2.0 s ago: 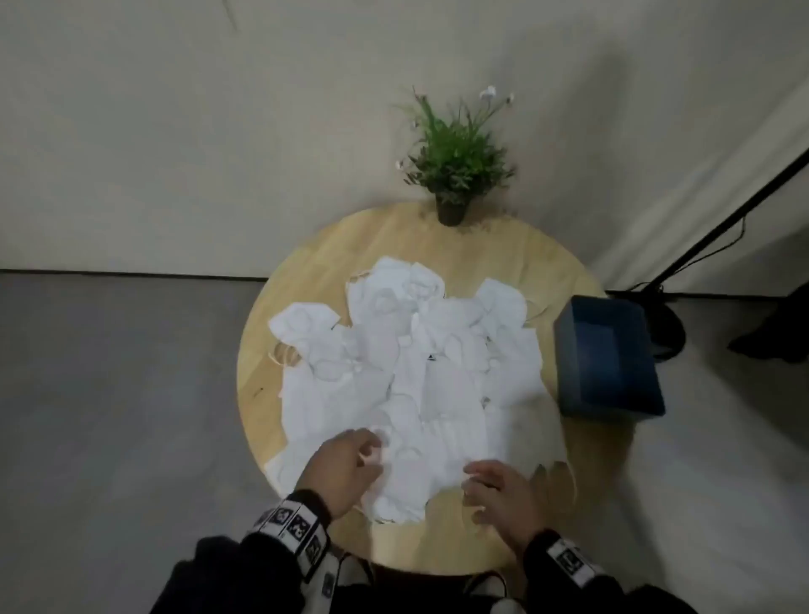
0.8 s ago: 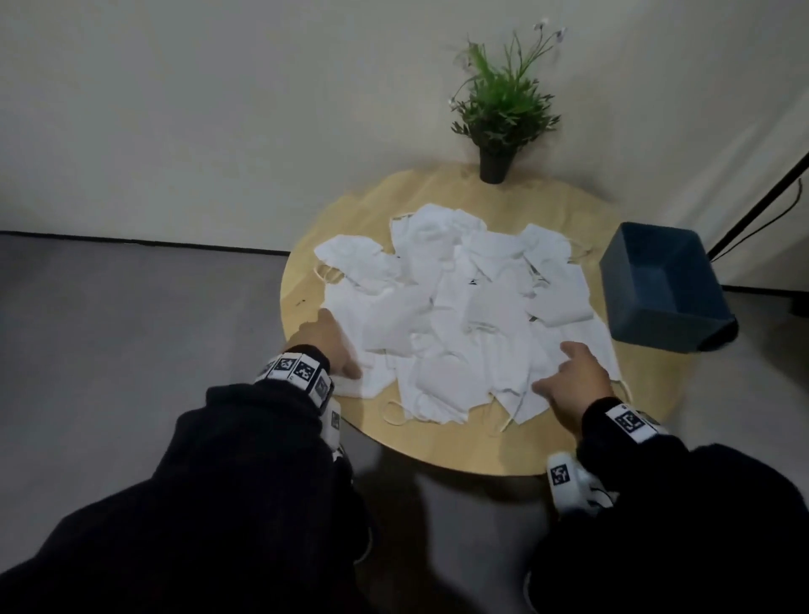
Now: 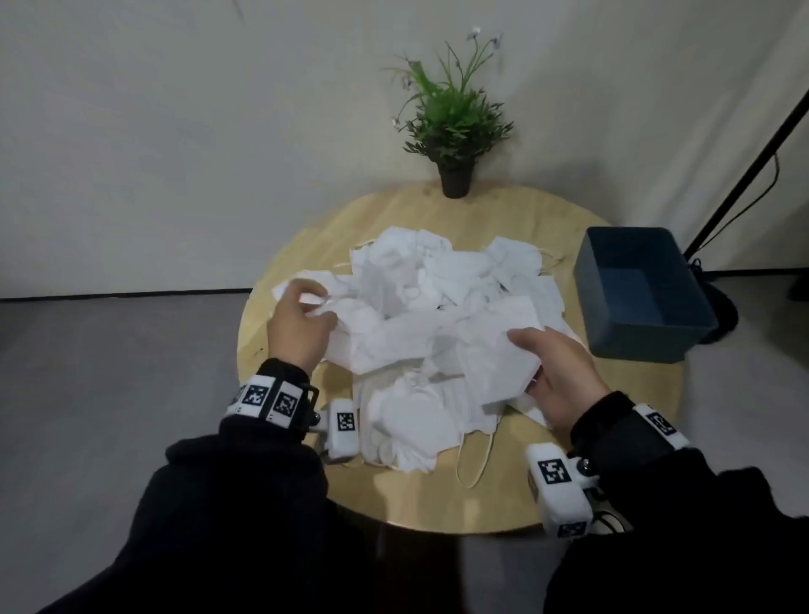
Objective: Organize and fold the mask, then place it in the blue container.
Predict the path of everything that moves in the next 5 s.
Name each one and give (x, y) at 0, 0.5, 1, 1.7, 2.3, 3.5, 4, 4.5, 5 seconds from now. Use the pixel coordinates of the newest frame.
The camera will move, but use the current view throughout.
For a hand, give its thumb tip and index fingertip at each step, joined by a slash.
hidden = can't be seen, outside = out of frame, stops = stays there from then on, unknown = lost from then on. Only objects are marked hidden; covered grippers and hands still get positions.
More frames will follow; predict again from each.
blue container: (641, 294) (641, 294) (641, 294) (641, 294) (641, 294) (633, 281) (550, 367) (609, 364) (609, 364)
white face mask: (344, 323) (289, 256) (459, 342) (454, 384) (446, 411) (390, 291) (406, 286) (478, 345) (507, 362)
white face mask: (496, 351) (441, 348) (480, 358) (461, 391) (450, 415) (393, 295) (408, 288) (476, 345) (505, 360)
left hand: (333, 316)/(332, 293) (270, 263)/(252, 238) (416, 335)/(436, 311) (428, 356)/(444, 335) (422, 382)/(441, 370) (357, 307)/(364, 284) (366, 311)/(374, 281) (438, 334)/(468, 308) (463, 351)/(489, 325)
right hand: (510, 335)/(507, 331) (458, 335)/(453, 327) (487, 325)/(465, 324) (467, 384)/(485, 349) (488, 389)/(491, 393) (575, 308)/(615, 277) (632, 420)/(585, 403) (468, 352)/(474, 271) (577, 346)/(571, 338)

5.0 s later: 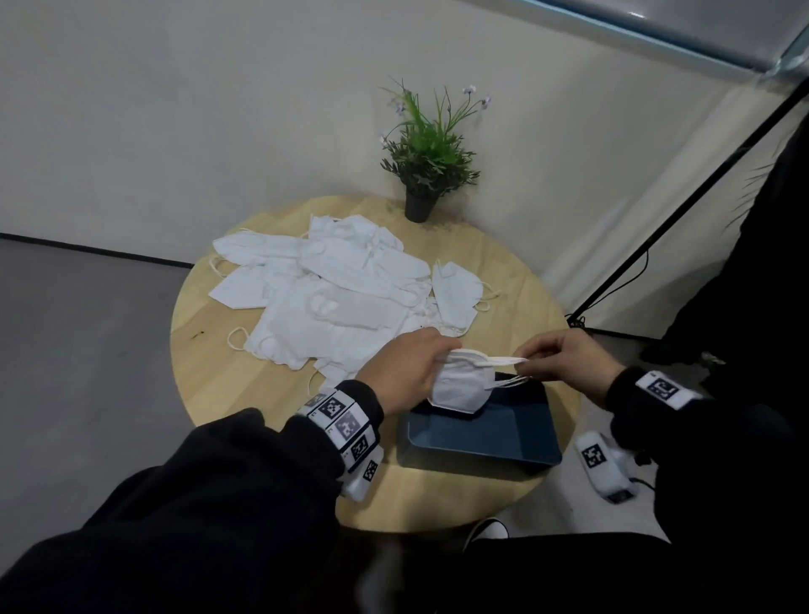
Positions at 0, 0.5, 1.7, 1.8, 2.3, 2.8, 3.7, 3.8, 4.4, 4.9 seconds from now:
white face mask: (463, 380) (454, 385) (500, 368) (500, 368) (500, 368) (500, 368) (500, 368) (500, 368) (500, 368) hidden
white face mask: (465, 377) (458, 382) (498, 362) (498, 362) hidden hidden hidden hidden hidden hidden
white face mask: hidden hidden (398, 360) (398, 360) (431, 357) (437, 341) (410, 363) (411, 368) (403, 365) (421, 320)
white face mask: hidden hidden hidden hidden (360, 308) (356, 337) (406, 323) (411, 334) (397, 364) (415, 319)
left hand: (431, 365)/(455, 345) (423, 360)/(439, 343) (380, 400)/(370, 345) (366, 378)/(369, 339) (338, 307)/(341, 319) (374, 349)/(355, 318) (382, 346)/(405, 329) (377, 354)/(405, 331) (358, 349)/(395, 312) (372, 278)/(408, 261)
right hand: (521, 374)/(518, 366) (491, 386)/(495, 351) (408, 363)/(408, 349) (396, 389)/(402, 377) (423, 357)/(428, 344) (428, 344)/(440, 327) (430, 364)/(418, 323) (437, 352)/(414, 324) (418, 346)/(417, 338) (492, 320)/(496, 326)

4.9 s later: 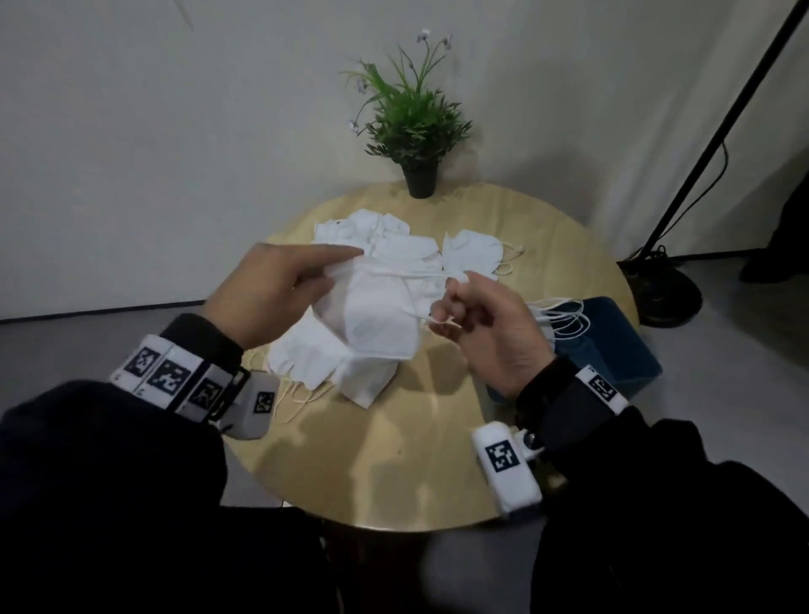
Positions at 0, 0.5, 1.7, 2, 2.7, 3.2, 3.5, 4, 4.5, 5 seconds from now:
white face mask: (377, 310) (532, 343) (512, 340) stops
white face mask: (377, 310) (531, 345) (512, 343) stops
white face mask: hidden hidden (388, 344) (419, 347) (426, 345) (415, 341) (417, 343) (399, 353) (389, 350) (359, 363)
white face mask: hidden hidden hidden hidden (357, 306) (323, 280) (314, 322) (293, 261) (344, 379) (353, 364)
left hand: (322, 279)/(355, 251) (486, 325)/(504, 307) (358, 380)/(356, 384) (381, 383)/(400, 374) (346, 326)/(344, 313) (327, 306)/(289, 267) (309, 327)/(301, 311) (269, 260)/(275, 263) (345, 342)/(343, 348) (342, 338)/(352, 315)
right hand: (454, 291)/(464, 296) (574, 299)/(579, 291) (395, 359)/(406, 356) (405, 351)/(408, 344) (418, 348)/(425, 326) (415, 346)/(417, 327) (413, 347)/(419, 325) (412, 357)/(414, 338) (392, 331)/(394, 321) (394, 369)/(382, 362)

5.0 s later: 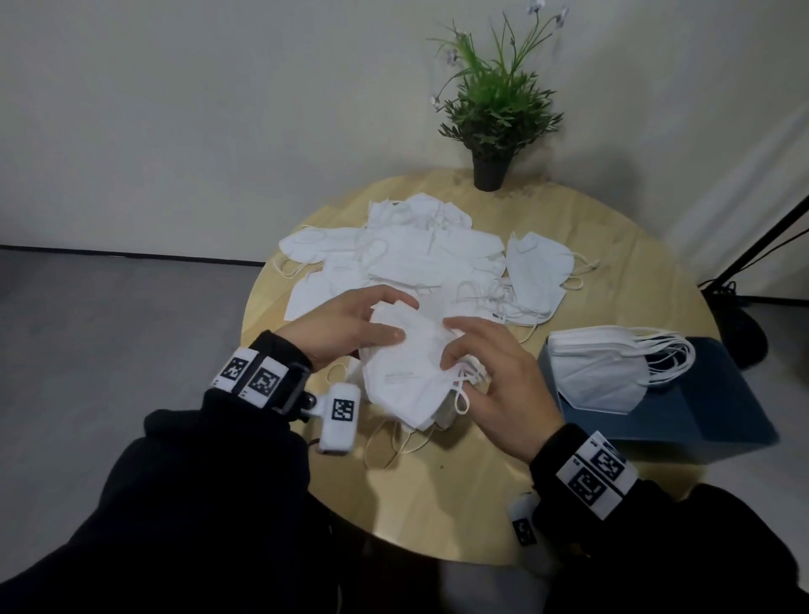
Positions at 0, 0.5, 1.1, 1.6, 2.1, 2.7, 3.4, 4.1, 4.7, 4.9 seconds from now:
white face mask: (417, 365) (410, 371) (498, 330) (622, 374) (602, 376) stops
white face mask: (410, 365) (404, 374) (498, 333) (621, 376) (602, 379) stops
white face mask: hidden hidden hidden hidden hidden (430, 354) (459, 324) (443, 363) stops
white face mask: hidden hidden hidden hidden hidden (340, 288) (365, 290) (368, 332) (388, 326) (406, 313)
left hand: (406, 336)/(417, 311) (388, 339)/(424, 317) (449, 302)/(475, 284) (579, 360)/(597, 345) (514, 328)/(526, 304) (337, 308)/(287, 271) (368, 250)/(364, 244) (368, 363)/(354, 345) (391, 353)/(376, 344) (422, 292)/(392, 308)
right hand: (459, 380)/(448, 371) (419, 402)/(421, 351) (578, 316)/(582, 303) (690, 349)/(687, 338) (667, 324)/(657, 309) (418, 366)/(422, 331) (459, 342)/(456, 325) (456, 374)/(453, 364) stops

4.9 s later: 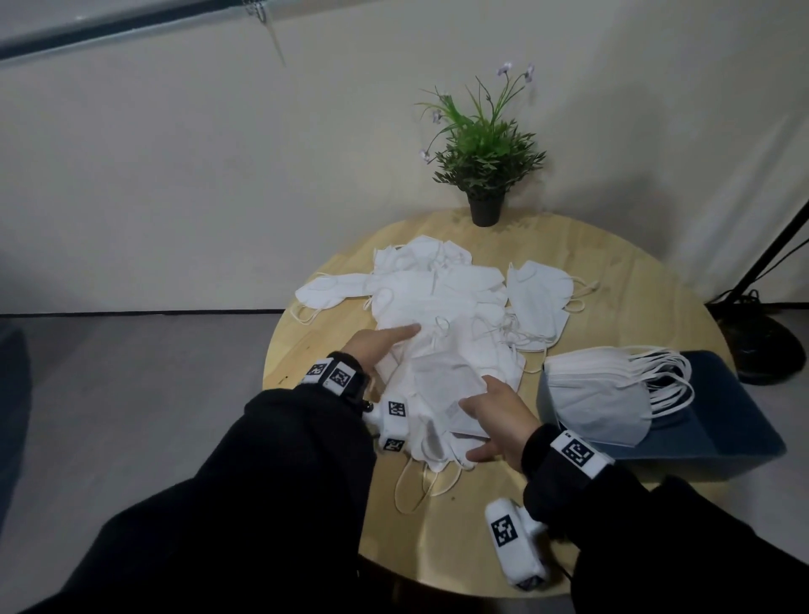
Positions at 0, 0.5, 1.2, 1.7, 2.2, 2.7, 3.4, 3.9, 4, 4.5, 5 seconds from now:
white face mask: (451, 392) (465, 372) (483, 353) (487, 341) (433, 348) (439, 359) (552, 333) (618, 400) (622, 403) (600, 407) (600, 407)
white face mask: (411, 348) (369, 257) (382, 360) (439, 327) (428, 346) (435, 359) (548, 333) (618, 402) (622, 406) (600, 410) (600, 410)
left hand: (422, 328)/(398, 345) (347, 256)/(350, 254) (363, 333)/(360, 337) (418, 301)/(425, 303) (402, 324)/(404, 294) (413, 332)/(408, 313) (508, 328)/(493, 318) (578, 409)/(575, 368) (575, 401)/(579, 364) (462, 348)/(465, 343) (394, 398)/(374, 363)
right hand: (463, 402)/(460, 392) (474, 381)/(474, 367) (484, 371)/(513, 337) (464, 371)/(461, 345) (497, 332)/(503, 351) (500, 357)/(498, 370) (648, 325)/(646, 330) (686, 380)/(680, 380) (681, 380)/(676, 380) (624, 355)/(621, 341) (433, 402)/(448, 376)

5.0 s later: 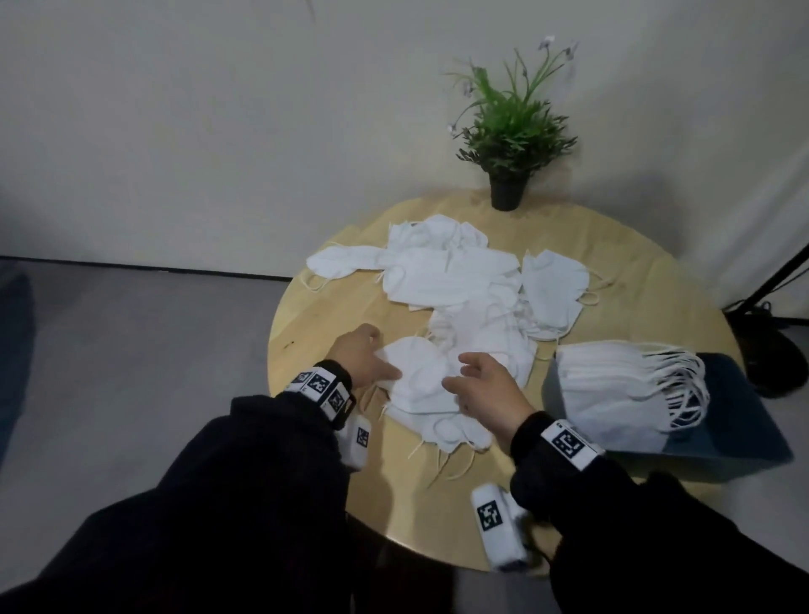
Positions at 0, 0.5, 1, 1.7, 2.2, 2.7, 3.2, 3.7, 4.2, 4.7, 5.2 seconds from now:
white face mask: (415, 367) (368, 285) (356, 306) (430, 339) (513, 335) (641, 410) (627, 382) stops
white face mask: (432, 395) (409, 388) (456, 357) (438, 347) (518, 338) (642, 407) (627, 379) stops
white face mask: hidden hidden hidden hidden hidden (468, 401) (468, 401) (443, 334) (387, 341) (396, 363) hidden
white face mask: hidden hidden hidden hidden hidden hidden hidden (484, 357) (464, 333) (456, 339) (482, 359)
left hand: (399, 372)/(381, 337) (349, 278)/(341, 263) (363, 284)/(359, 276) (427, 303)/(424, 300) (464, 313)/(471, 284) (599, 402)/(615, 380) (514, 370)/(489, 325) (418, 356)/(427, 335) (377, 315)/(356, 307) (407, 315)/(388, 271) (521, 349)/(511, 281)
right hand: (440, 378)/(456, 355) (410, 412)/(442, 379) (473, 344)/(469, 345) (451, 371)/(454, 376) (604, 335)/(610, 326) (696, 379)/(698, 373) (568, 370)/(558, 370) (505, 361)/(534, 352) (464, 351)/(511, 327) (480, 363)/(479, 371) (500, 366)/(511, 351)

